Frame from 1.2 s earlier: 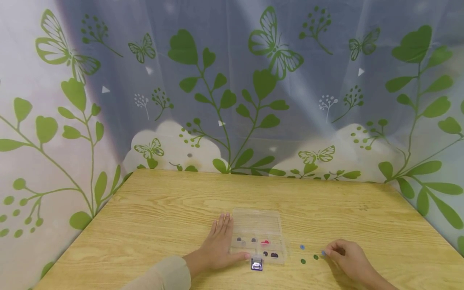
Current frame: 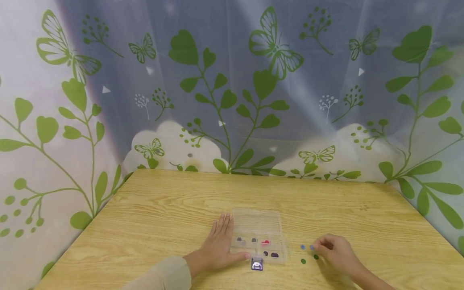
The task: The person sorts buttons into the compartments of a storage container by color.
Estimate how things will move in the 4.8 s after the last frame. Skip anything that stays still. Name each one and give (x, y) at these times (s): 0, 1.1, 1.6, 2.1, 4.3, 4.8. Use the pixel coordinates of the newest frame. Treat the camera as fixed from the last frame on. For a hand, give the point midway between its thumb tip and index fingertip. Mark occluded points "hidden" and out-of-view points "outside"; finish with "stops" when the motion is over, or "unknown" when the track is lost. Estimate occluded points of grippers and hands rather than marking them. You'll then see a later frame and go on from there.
blue button: (312, 247) (299, 243) (293, 242) (285, 239) (276, 240) (276, 240)
right hand: (309, 242) (297, 240) (291, 237) (285, 234) (285, 228) (289, 230)

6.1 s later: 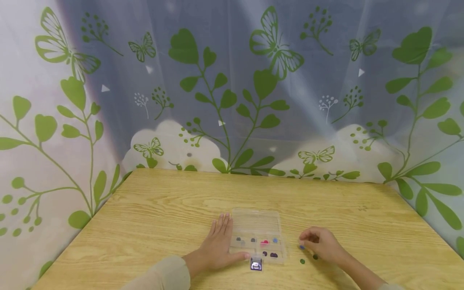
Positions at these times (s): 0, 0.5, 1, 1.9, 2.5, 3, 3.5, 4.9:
blue button: (302, 246) hidden hidden (300, 246) (299, 243) (297, 240) (289, 237) (278, 241)
right hand: (295, 237) (296, 240) (296, 242) (297, 240) (297, 237) (295, 235) (288, 232) (276, 235)

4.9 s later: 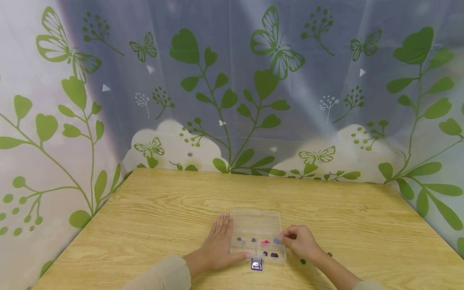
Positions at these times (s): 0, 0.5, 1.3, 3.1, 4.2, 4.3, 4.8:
right hand: (276, 235) (276, 237) (286, 235) (298, 255) stops

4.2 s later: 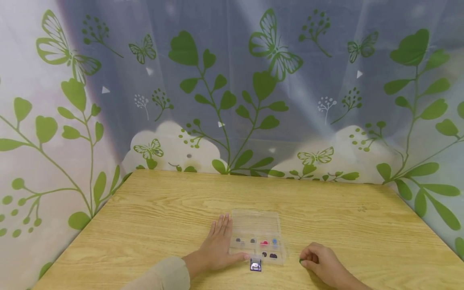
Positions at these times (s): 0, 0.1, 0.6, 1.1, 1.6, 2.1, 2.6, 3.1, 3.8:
green button: (301, 261) (301, 261) (299, 260) (296, 254) (292, 250) (283, 243) (272, 240) (261, 238) (250, 240)
right hand: (297, 256) (297, 256) (297, 255) (294, 249) (291, 245) (284, 238) (273, 235) (264, 235) (251, 236)

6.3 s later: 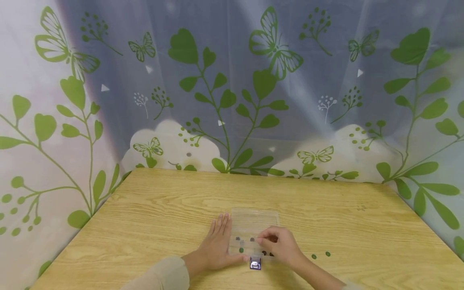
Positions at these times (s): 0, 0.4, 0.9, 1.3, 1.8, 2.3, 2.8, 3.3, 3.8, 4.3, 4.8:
right hand: (256, 235) (262, 237) (270, 236) (276, 236) (285, 237) (294, 238) (301, 239) (307, 237) (307, 241) (309, 245) (308, 249)

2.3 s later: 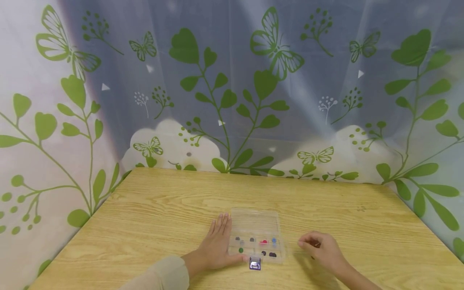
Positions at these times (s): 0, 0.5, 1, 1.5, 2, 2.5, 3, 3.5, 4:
right hand: (294, 238) (301, 240) (307, 238) (307, 242) (309, 246) (308, 250) (308, 250) (307, 250) (306, 247)

